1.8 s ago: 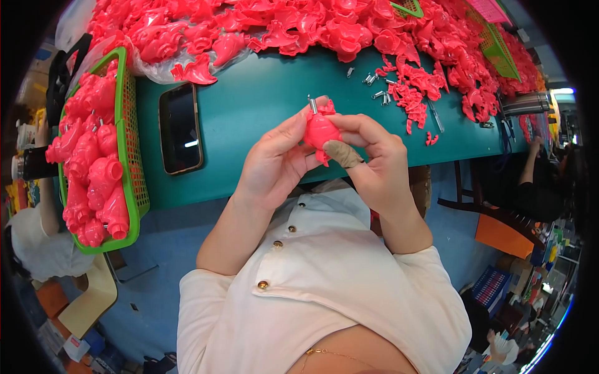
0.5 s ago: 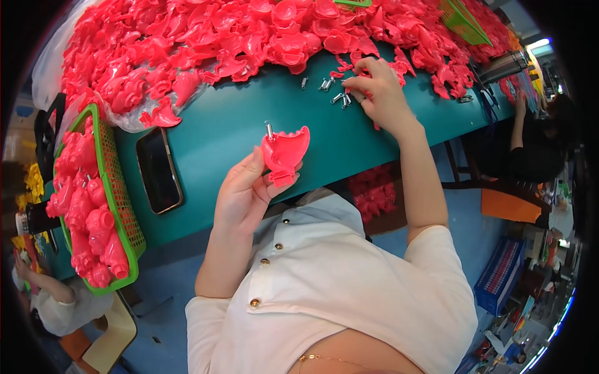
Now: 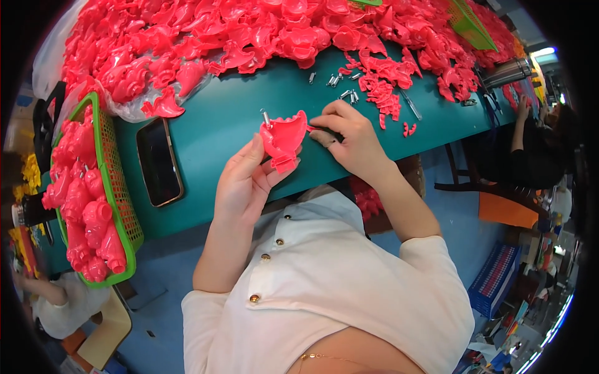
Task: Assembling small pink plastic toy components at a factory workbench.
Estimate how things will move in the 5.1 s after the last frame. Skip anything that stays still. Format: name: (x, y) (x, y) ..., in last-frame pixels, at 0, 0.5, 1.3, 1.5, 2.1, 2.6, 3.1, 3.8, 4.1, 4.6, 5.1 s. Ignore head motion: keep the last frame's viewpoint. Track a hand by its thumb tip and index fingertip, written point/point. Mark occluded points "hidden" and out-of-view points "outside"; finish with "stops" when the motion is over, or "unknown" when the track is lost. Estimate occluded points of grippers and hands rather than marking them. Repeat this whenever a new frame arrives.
pink toy shell half with metal spring: (283, 139) (271, 142) (275, 142) (271, 137) (287, 138) (296, 135) (301, 137) (295, 145) (304, 150) (305, 154) (292, 161)
pink toy shell half: hidden hidden (412, 63) (396, 76) (336, 126) (330, 121) (326, 131) (305, 146) (312, 148) (314, 152) (299, 158)
left hand: (252, 135)/(279, 131) (243, 139)/(269, 132) (246, 138)/(272, 130) (238, 137)/(265, 130) (257, 135)/(280, 129) (266, 130)/(289, 126) (274, 132)/(294, 125) (300, 148)/(294, 121) (312, 155)/(300, 122) (317, 169)/(297, 126) (301, 178)/(289, 138)
right hand: (320, 129)/(321, 119) (419, 62)/(422, 56) (407, 75)/(406, 61) (354, 140)/(338, 127) (336, 153)/(341, 110) (337, 156)/(328, 99) (329, 167)/(322, 106) (316, 179)/(309, 124) (320, 175)/(321, 128) (320, 182)/(320, 140) (301, 170)/(295, 144)

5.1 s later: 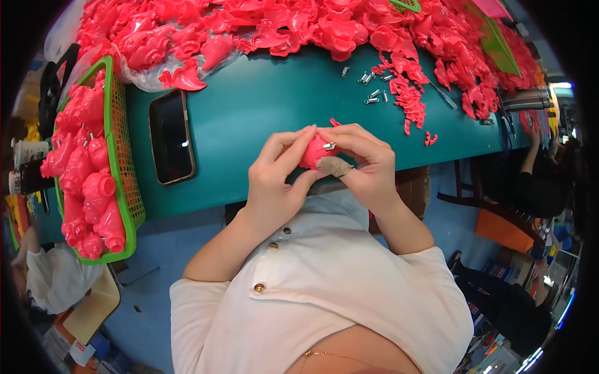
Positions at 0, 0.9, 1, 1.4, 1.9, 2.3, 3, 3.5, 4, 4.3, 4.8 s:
pink toy shell half with metal spring: (313, 152) (339, 144) (340, 146) (332, 161) (320, 152) (302, 144) (52, 211) (38, 207) stops
pink toy shell half: (320, 151) (342, 135) (343, 139) (335, 154) (322, 146) (304, 137) (50, 208) (37, 206) stops
left hand: (321, 171)/(316, 129) (327, 171)/(304, 125) (324, 171)/(306, 133) (310, 181)/(302, 154) (312, 177)/(304, 131) (292, 168)/(278, 127) (54, 197)/(51, 194) (51, 253)/(51, 256) (75, 237)/(78, 219) (78, 237)/(77, 218) (73, 237)/(75, 217)
right hand: (322, 164)/(321, 136) (364, 146)/(349, 118) (367, 148)/(352, 116) (350, 191)/(333, 118) (322, 176)/(327, 114) (321, 155)/(317, 116) (318, 159)/(307, 149) (308, 153)/(297, 146) (129, 208)/(141, 196) (113, 185)/(128, 161) (122, 173)/(135, 156)

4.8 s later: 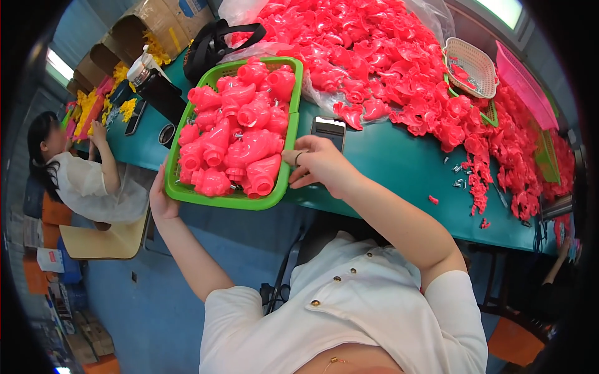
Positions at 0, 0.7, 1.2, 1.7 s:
green basket of assembled pink toys: (234, 132) (236, 140) (237, 147) (237, 154)
left hand: (160, 167)/(173, 155) (167, 185)/(176, 165) (158, 188)/(179, 174) (163, 196)/(182, 182)
right hand: (284, 147)/(290, 144) (275, 165)/(281, 156) (278, 212)/(292, 186) (285, 222)/(284, 185)

